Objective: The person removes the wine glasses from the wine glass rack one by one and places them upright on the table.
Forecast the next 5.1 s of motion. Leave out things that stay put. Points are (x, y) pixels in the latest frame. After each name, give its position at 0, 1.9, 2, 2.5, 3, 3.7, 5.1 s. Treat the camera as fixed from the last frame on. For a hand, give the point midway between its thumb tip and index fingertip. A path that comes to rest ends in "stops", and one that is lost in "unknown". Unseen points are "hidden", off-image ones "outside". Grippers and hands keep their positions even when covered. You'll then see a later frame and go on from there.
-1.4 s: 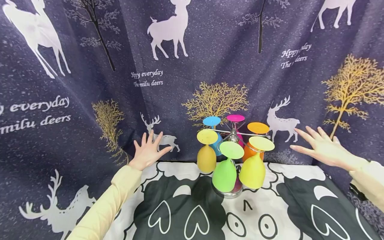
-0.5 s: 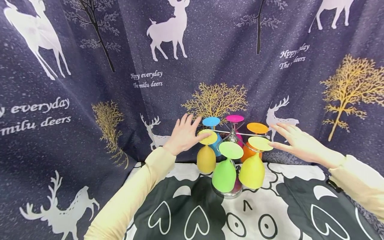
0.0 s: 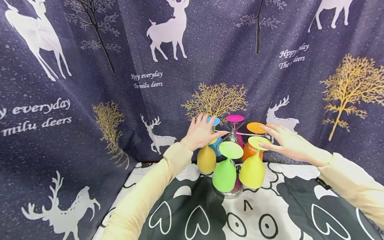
left hand: (220, 124) (234, 128) (234, 128) (235, 129) stops
right hand: (261, 136) (251, 144) (252, 144) (251, 143) (251, 140) (253, 140) (241, 135)

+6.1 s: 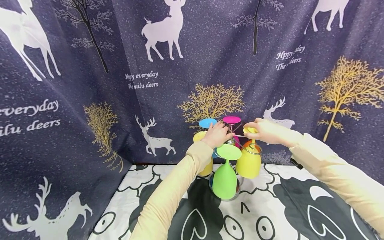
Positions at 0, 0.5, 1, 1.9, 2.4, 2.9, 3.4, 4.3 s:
yellow plastic wine glass: (250, 157) (256, 159) (262, 166) (262, 182) (258, 191) (252, 195) (247, 198) (245, 192)
right hand: (244, 132) (252, 133) (261, 139) (272, 151) (273, 160) (270, 167) (266, 170) (265, 169)

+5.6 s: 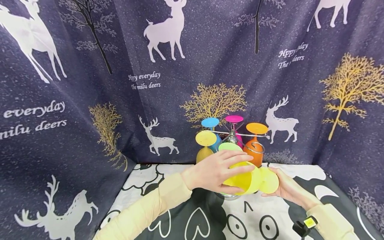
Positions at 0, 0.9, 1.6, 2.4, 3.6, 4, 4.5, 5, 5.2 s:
yellow plastic wine glass: (249, 180) (251, 180) (250, 182) (243, 194) (225, 204) (216, 206) (207, 205) (196, 202) (191, 198)
left hand: (249, 180) (254, 191) (252, 191) (246, 199) (227, 208) (218, 209) (209, 207) (197, 203) (193, 198)
right hand: (265, 171) (261, 177) (262, 177) (270, 157) (254, 142) (246, 142) (235, 136) (240, 141) (242, 143)

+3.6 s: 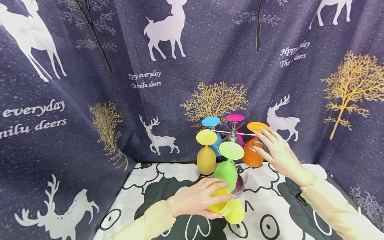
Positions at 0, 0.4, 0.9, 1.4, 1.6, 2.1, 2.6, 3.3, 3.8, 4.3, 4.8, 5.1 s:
yellow plastic wine glass: (226, 204) (216, 206) (208, 205) (195, 201) (192, 197) (184, 191) (168, 181) (157, 174) (154, 173) (150, 174) stops
left hand: (227, 208) (218, 208) (209, 207) (197, 202) (193, 198) (183, 189) (171, 177) (161, 165) (157, 163) (154, 163) (152, 164) (150, 163)
right hand: (255, 141) (247, 142) (236, 135) (241, 141) (242, 142) (244, 146) stops

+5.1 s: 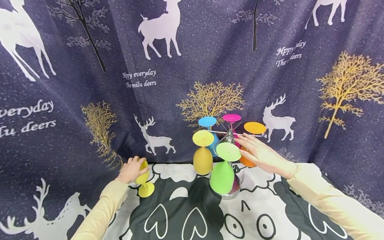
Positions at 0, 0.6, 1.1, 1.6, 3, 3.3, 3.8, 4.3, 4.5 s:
left hand: (146, 164) (146, 163) (146, 163) (150, 157) (196, 130) (207, 126) (219, 126) (223, 126) (224, 125)

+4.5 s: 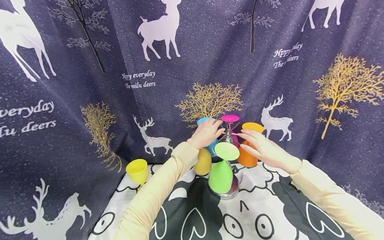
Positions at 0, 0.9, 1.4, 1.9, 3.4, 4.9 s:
right hand: (240, 142) (249, 125) (247, 122) (246, 123) (243, 125) (242, 127)

